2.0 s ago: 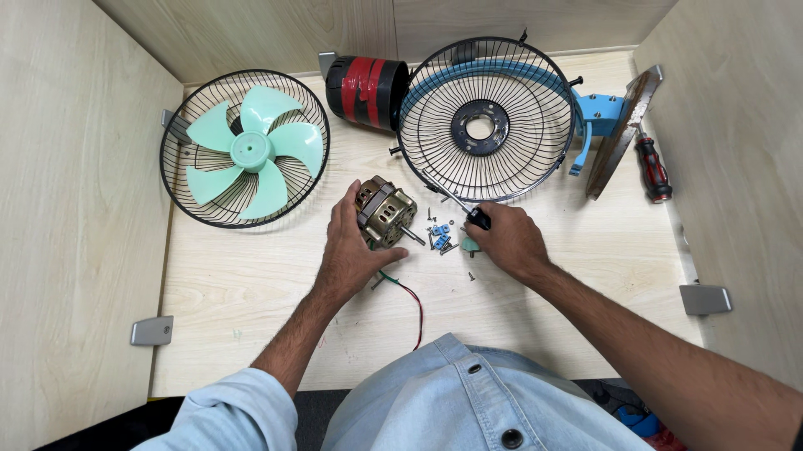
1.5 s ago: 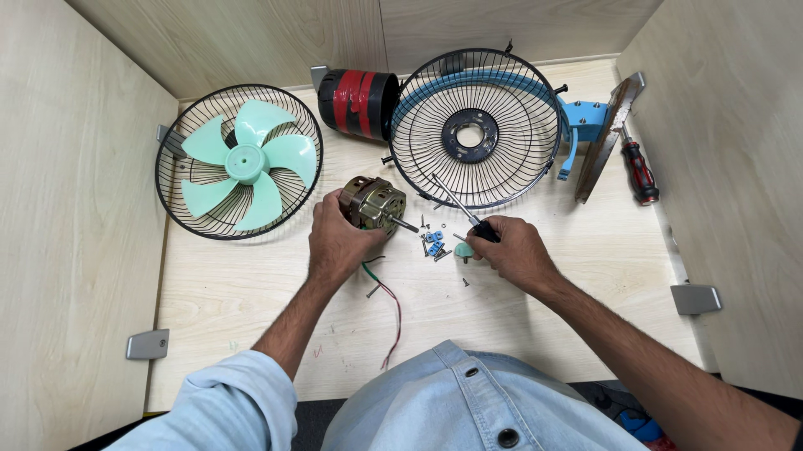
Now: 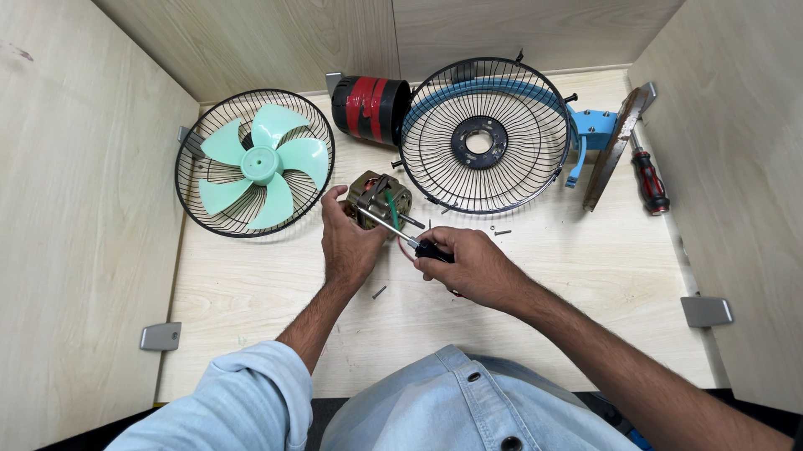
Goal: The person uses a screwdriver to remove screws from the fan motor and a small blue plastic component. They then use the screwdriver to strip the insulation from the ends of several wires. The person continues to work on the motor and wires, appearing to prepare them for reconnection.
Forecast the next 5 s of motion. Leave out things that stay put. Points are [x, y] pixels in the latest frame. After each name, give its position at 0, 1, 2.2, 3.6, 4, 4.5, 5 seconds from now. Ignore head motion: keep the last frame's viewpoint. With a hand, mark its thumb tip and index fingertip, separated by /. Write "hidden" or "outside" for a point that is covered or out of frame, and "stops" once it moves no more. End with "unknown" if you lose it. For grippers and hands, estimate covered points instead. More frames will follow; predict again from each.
metal fan motor with wires: [378, 202] [387, 212] stops
black-handled screwdriver: [420, 247] [444, 240] [440, 238] [431, 235] [435, 236] stops
left hand: [399, 225]/[342, 188] [400, 219]/[379, 178] [398, 231]/[380, 179] [394, 233]/[376, 181] stops
right hand: [420, 265]/[417, 254] [446, 261]/[446, 251] [437, 243]/[433, 250] [432, 239]/[438, 261] [435, 249]/[453, 258] [443, 231]/[446, 260] [433, 243]/[447, 261]

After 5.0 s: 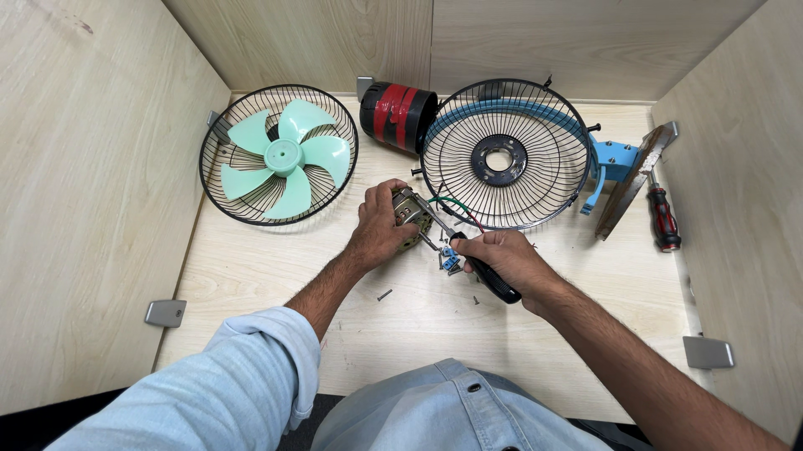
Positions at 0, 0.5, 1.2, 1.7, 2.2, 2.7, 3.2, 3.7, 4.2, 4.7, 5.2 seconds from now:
metal fan motor with wires: [410, 214] [409, 216] [409, 216] [409, 216] [411, 216] [412, 214] [411, 215] [411, 215] [413, 207] [437, 217] [437, 217]
black-handled screwdriver: [460, 242] [460, 244] [461, 243] [461, 243] [460, 244] [461, 243] [459, 243] [459, 244] [477, 235] [511, 155] [519, 149]
right hand: [454, 246]/[465, 265] [461, 243]/[461, 260] [457, 246]/[461, 255] [457, 246]/[462, 259] [459, 244]/[464, 264] [457, 243]/[458, 261] [452, 268]/[456, 276] [454, 266]/[458, 275] [455, 249]/[455, 260] [497, 174]/[439, 147] [501, 179]/[448, 140]

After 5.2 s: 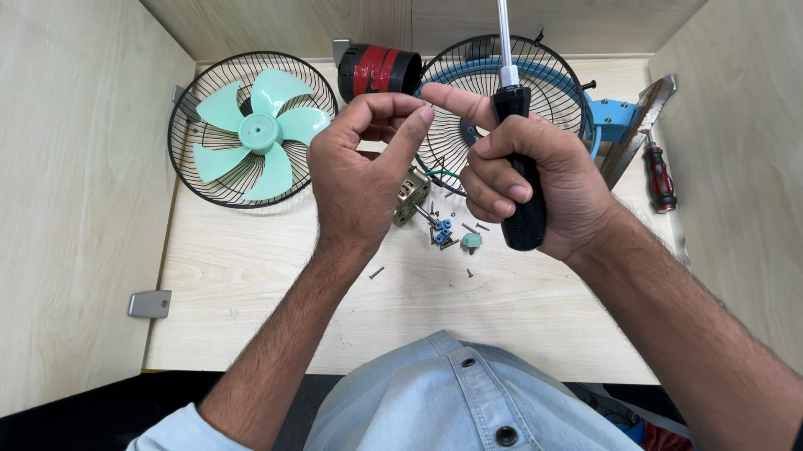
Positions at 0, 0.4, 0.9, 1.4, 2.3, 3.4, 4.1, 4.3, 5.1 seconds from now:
black-handled screwdriver: [512, 106] [489, 120] [481, 123] [474, 127] [473, 115] [539, 80] [513, 94] [512, 95] [500, 104]
left hand: [424, 116]/[420, 113] [431, 118]/[426, 115] [433, 119]/[426, 116] [433, 110]/[422, 112] [435, 100]/[416, 113] [420, 83]/[434, 82] [438, 84]/[428, 81] stops
right hand: [493, 143]/[431, 100] [473, 160]/[433, 100] [464, 167]/[432, 95] [458, 172]/[437, 153] [450, 162]/[423, 91] [506, 128]/[440, 54] [488, 146]/[438, 66] [484, 146]/[438, 64] [475, 154]/[446, 64]

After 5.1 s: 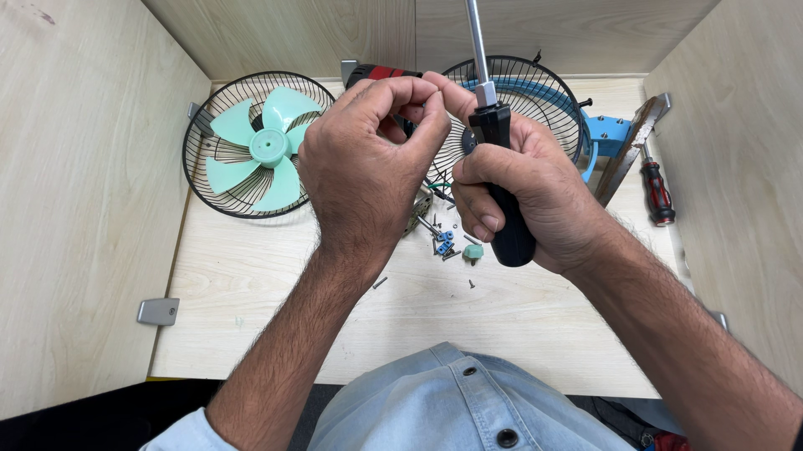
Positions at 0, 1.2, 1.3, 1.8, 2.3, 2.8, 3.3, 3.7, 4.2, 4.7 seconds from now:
black-handled screwdriver: [491, 119] [485, 118] [483, 116] [475, 118] [473, 122] [476, 121] [483, 111] [502, 99] [494, 104] [478, 119]
left hand: [436, 100]/[425, 101] [437, 95]/[424, 99] [435, 95]/[421, 102] [432, 97]/[418, 108] [437, 100]/[420, 108] [431, 100]/[414, 106] [430, 87]/[412, 87] [426, 78]/[413, 79] [430, 91]/[420, 88] [432, 97]/[422, 100]
right hand: [468, 164]/[441, 84] [462, 165]/[439, 84] [461, 164]/[437, 87] [455, 164]/[448, 160] [453, 167]/[451, 166] [456, 166]/[444, 159] [457, 159]/[421, 75] [474, 143]/[420, 68] [466, 153]/[435, 74] [459, 162]/[439, 82]

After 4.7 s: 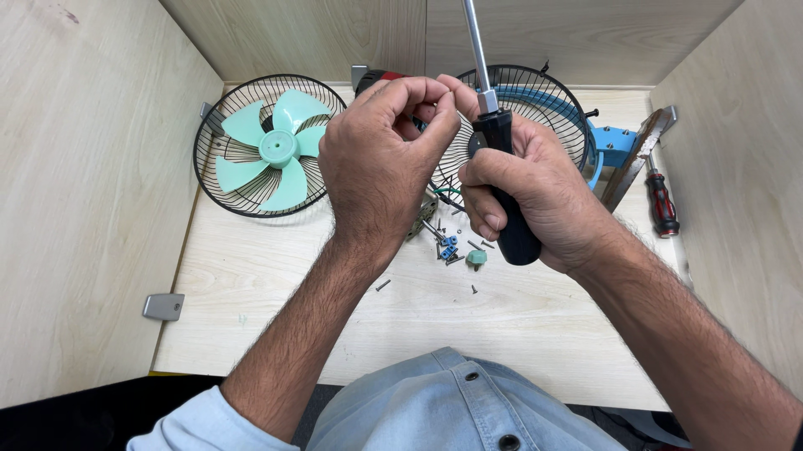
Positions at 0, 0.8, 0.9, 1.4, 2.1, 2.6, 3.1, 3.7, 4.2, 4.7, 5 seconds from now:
black-handled screwdriver: [492, 123] [494, 146] [498, 151] [500, 161] [499, 178] [506, 170] [504, 163] [531, 122] [527, 119] [540, 125] [540, 127]
left hand: [448, 101]/[439, 104] [455, 125]/[444, 128] [458, 127]/[446, 133] [461, 136]/[450, 143] [459, 163]/[448, 167] [464, 158]/[443, 163] [457, 153]/[437, 153] [405, 110]/[419, 131] [442, 126]/[437, 108] [454, 144]/[450, 127] [456, 137]/[453, 127]
right hand: [473, 164]/[455, 87] [475, 182]/[452, 123] [475, 184]/[469, 177] [475, 192]/[457, 135] [479, 212]/[454, 155] [484, 206]/[455, 151] [485, 193]/[447, 147] [520, 126]/[448, 97] [523, 122]/[444, 118] [544, 121]/[460, 134] [545, 123]/[464, 134]

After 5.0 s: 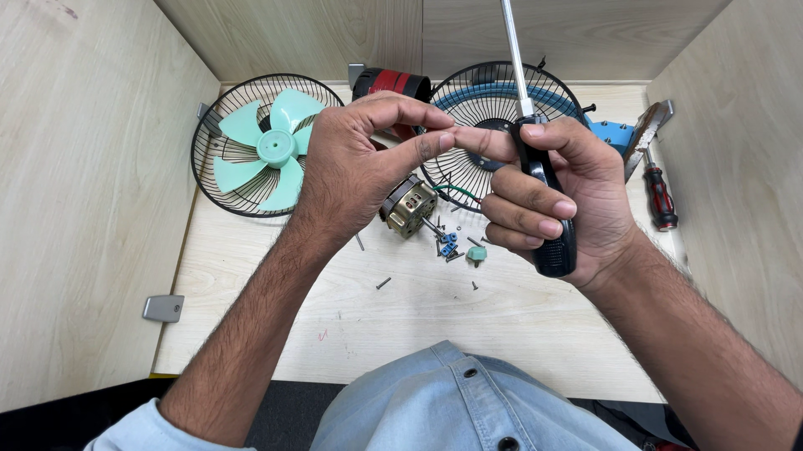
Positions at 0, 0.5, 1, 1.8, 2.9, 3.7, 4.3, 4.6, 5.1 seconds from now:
black-handled screwdriver: [529, 132] [526, 132] [529, 135] [531, 138] [536, 137] [541, 146] [544, 142] [525, 141] [549, 151]
left hand: [448, 142]/[445, 131] [445, 140]/[442, 135] [442, 128]/[441, 133] [454, 153]/[453, 151] [412, 107]/[417, 133] [457, 166]/[457, 153] [450, 144]/[448, 144] [389, 103]/[411, 138] [455, 178]/[459, 166]
right hand: [535, 127]/[455, 139] [530, 131]/[444, 141] [527, 135]/[442, 141] [531, 136]/[459, 158] [490, 150]/[463, 148] [528, 115]/[468, 159] [538, 108]/[452, 145] [486, 146]/[430, 144] [539, 134]/[465, 167]

